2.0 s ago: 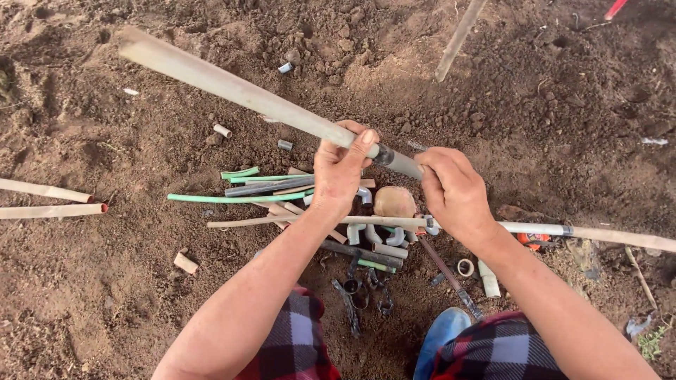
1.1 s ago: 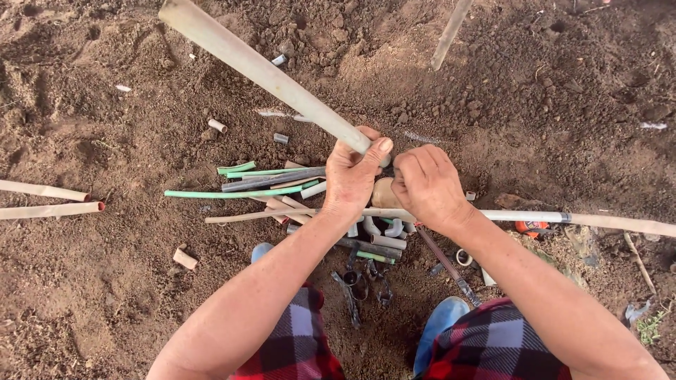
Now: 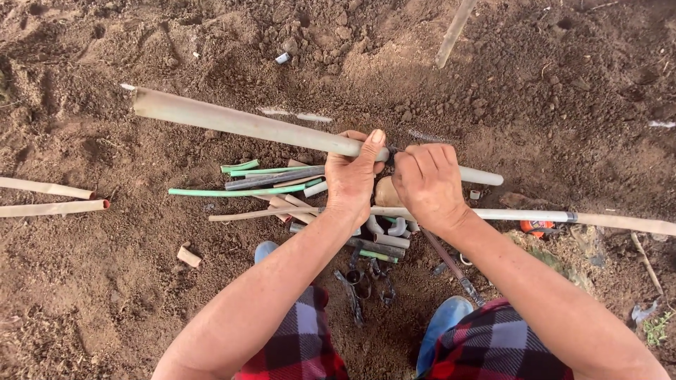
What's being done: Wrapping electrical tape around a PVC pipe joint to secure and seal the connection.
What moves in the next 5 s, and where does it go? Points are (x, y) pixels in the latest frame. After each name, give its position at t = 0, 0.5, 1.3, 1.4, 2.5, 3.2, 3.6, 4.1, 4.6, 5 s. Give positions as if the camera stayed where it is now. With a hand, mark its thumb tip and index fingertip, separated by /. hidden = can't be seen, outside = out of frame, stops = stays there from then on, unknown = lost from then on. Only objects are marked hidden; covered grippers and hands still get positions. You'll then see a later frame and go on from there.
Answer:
long grey PVC pipe with taped joint: (389, 156) (390, 171) (405, 184) (411, 185) (437, 151) (433, 149) (425, 160) (415, 170) (443, 158) (433, 162)
black tape strip: (392, 157) (396, 173) (407, 179) (411, 181) (423, 155) (419, 152) (411, 155) (402, 160) (415, 156) (407, 155)
left hand: (380, 133)/(365, 140) (390, 142)/(376, 141) (389, 144)/(378, 141) (396, 145)/(385, 139) (408, 172)/(410, 149) (395, 168)/(398, 165) (393, 162)/(394, 157) (384, 155)/(386, 151) (388, 162)/(393, 159) (379, 157)/(383, 153)
right hand: (399, 156)/(399, 157) (415, 168)/(408, 164) (422, 156)/(419, 159) (424, 152)/(422, 156) (439, 185)/(435, 188) (434, 169)/(442, 157) (430, 186)/(444, 166) (430, 192)/(435, 173) (438, 178)/(451, 168) (439, 184)/(449, 165)

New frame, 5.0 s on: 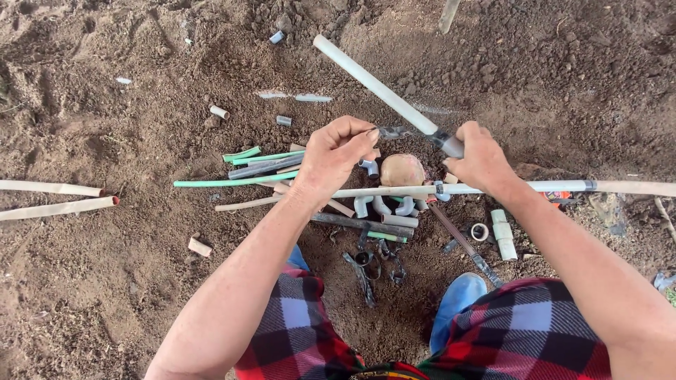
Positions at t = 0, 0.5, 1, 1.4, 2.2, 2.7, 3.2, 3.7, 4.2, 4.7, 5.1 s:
long grey PVC pipe with taped joint: (440, 137) (446, 134) (453, 140) (463, 129) (469, 136) (473, 131) (479, 133) (484, 136) (492, 133) (478, 134) (471, 133)
black tape strip: (405, 133) (406, 132) (409, 135) (416, 130) (412, 126) (415, 126) (415, 126) (415, 132) (374, 133) (344, 192) (346, 199)
left hand: (375, 137)/(379, 132) (374, 137)/(378, 131) (373, 136)/(377, 132) (373, 136)/(377, 134) (355, 123)/(360, 125) (358, 122)/(361, 126) (353, 120)/(356, 123) (347, 110)/(351, 119) (341, 119)/(346, 120) (327, 178)/(331, 170) (327, 180)/(331, 186)
right hand: (448, 161)/(459, 139) (442, 155)/(455, 145) (456, 161)/(467, 140) (460, 152)/(470, 141) (462, 152)/(475, 138) (463, 148)/(475, 135) (473, 153)/(486, 139) (475, 150)/(488, 143) (491, 154)/(507, 138) (477, 156)/(487, 136) (472, 157)/(479, 141)

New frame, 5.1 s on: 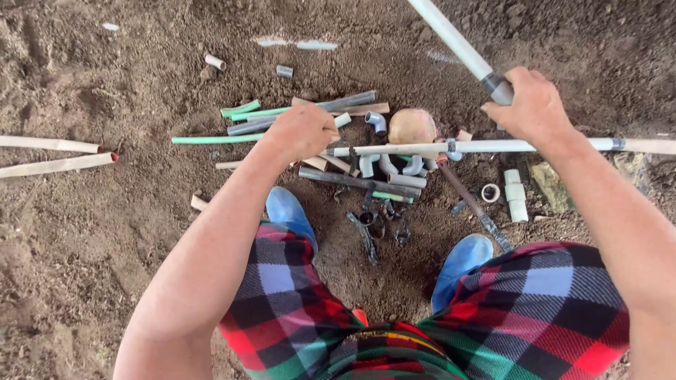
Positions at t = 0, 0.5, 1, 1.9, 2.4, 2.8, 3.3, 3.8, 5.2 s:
long grey PVC pipe with taped joint: (492, 82) (482, 85) (467, 90) (458, 98) (455, 99) (451, 100) (451, 102) (406, 124) (420, 95)
black tape strip: (347, 159) (349, 169) (351, 180) (354, 178) (369, 177) (373, 192) (389, 185) (396, 194) (396, 194)
left hand: (327, 137)/(331, 145) (337, 162)/(333, 135) (361, 165)/(353, 160) (366, 153)/(365, 150) (363, 150)/(363, 148) (370, 157)/(371, 149) (380, 151)/(377, 149) (378, 61)/(386, 71) (410, 92)/(408, 65)
right hand: (490, 111)/(501, 92) (484, 111)/(497, 96) (468, 116)/(479, 100) (458, 124)/(469, 99) (454, 125)/(466, 101) (453, 126)/(462, 103) (453, 126)/(464, 104) (413, 160)/(412, 144) (434, 119)/(436, 134)

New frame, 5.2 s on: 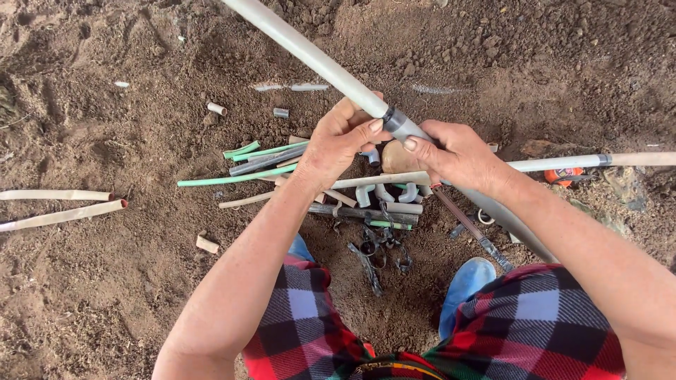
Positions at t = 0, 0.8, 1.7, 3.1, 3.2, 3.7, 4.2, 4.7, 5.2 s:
long grey PVC pipe with taped joint: (393, 120) (393, 121) (395, 125) (396, 129) (396, 128) (401, 129) (397, 126) (398, 134) (399, 132)
left hand: (381, 119)/(379, 95) (390, 135)/(379, 109) (392, 137)/(379, 116) (390, 136)/(380, 118) (391, 136)/(383, 121) (390, 129)/(383, 111) (392, 133)/(385, 106) (391, 134)/(388, 118) (388, 126)/(382, 113)
right hand: (408, 140)/(415, 153) (405, 150)/(423, 135) (404, 158)/(420, 138) (401, 160)/(416, 143) (402, 160)/(417, 145) (405, 164)/(414, 145) (405, 161)/(414, 139) (405, 167)/(415, 150) (411, 162)/(417, 146)

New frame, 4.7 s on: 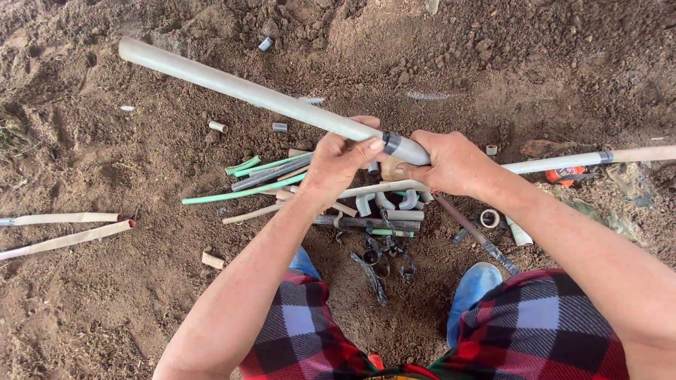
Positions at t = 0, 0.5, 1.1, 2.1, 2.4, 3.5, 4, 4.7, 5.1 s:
left hand: (383, 143)/(380, 128) (380, 135)/(374, 123) (366, 128)/(361, 118) (369, 134)/(365, 121) (368, 133)/(366, 120) (366, 137)/(363, 126) (355, 139)/(353, 136) (351, 135)/(345, 138) (352, 198)/(351, 197)
right hand: (401, 174)/(410, 157) (406, 169)/(412, 152) (395, 159)/(390, 123) (394, 172)/(384, 124) (397, 168)/(386, 123) (396, 173)/(381, 129) (391, 178)/(379, 131) (403, 175)/(382, 132) (421, 176)/(392, 138)

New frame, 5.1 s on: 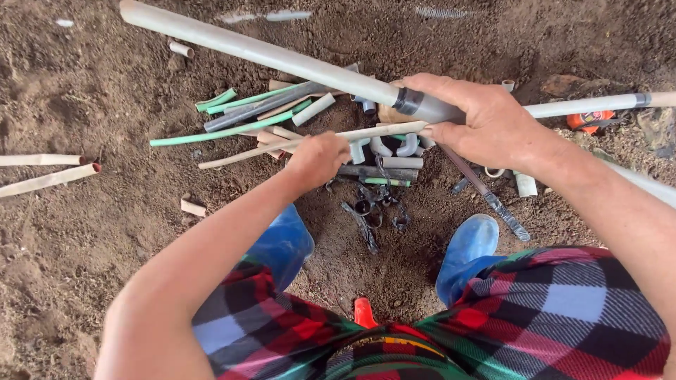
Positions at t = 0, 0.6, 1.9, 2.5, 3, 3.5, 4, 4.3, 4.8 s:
long grey PVC pipe with taped joint: (408, 101) (403, 109) (429, 88) (438, 86) (437, 84) (427, 82) (436, 72) (427, 79) (450, 70)
black tape strip: (381, 169) (370, 165) (386, 138) (399, 172) (397, 163) (408, 170) (399, 161) (394, 155) (387, 147)
left hand: (347, 155)/(345, 154) (374, 169)/(357, 173) (366, 73)/(371, 79) (417, 113)/(420, 108) (404, 116)/(409, 116) (409, 136)/(419, 119) (439, 128)/(421, 116) (427, 116)/(411, 102) (400, 102)/(412, 91)
right hand: (434, 134)/(400, 83) (432, 135)/(401, 90) (446, 139)/(439, 50) (448, 143)/(447, 59) (443, 142)/(438, 56) (435, 136)/(432, 53) (440, 123)/(444, 36) (436, 131)/(436, 46) (454, 118)/(452, 36)

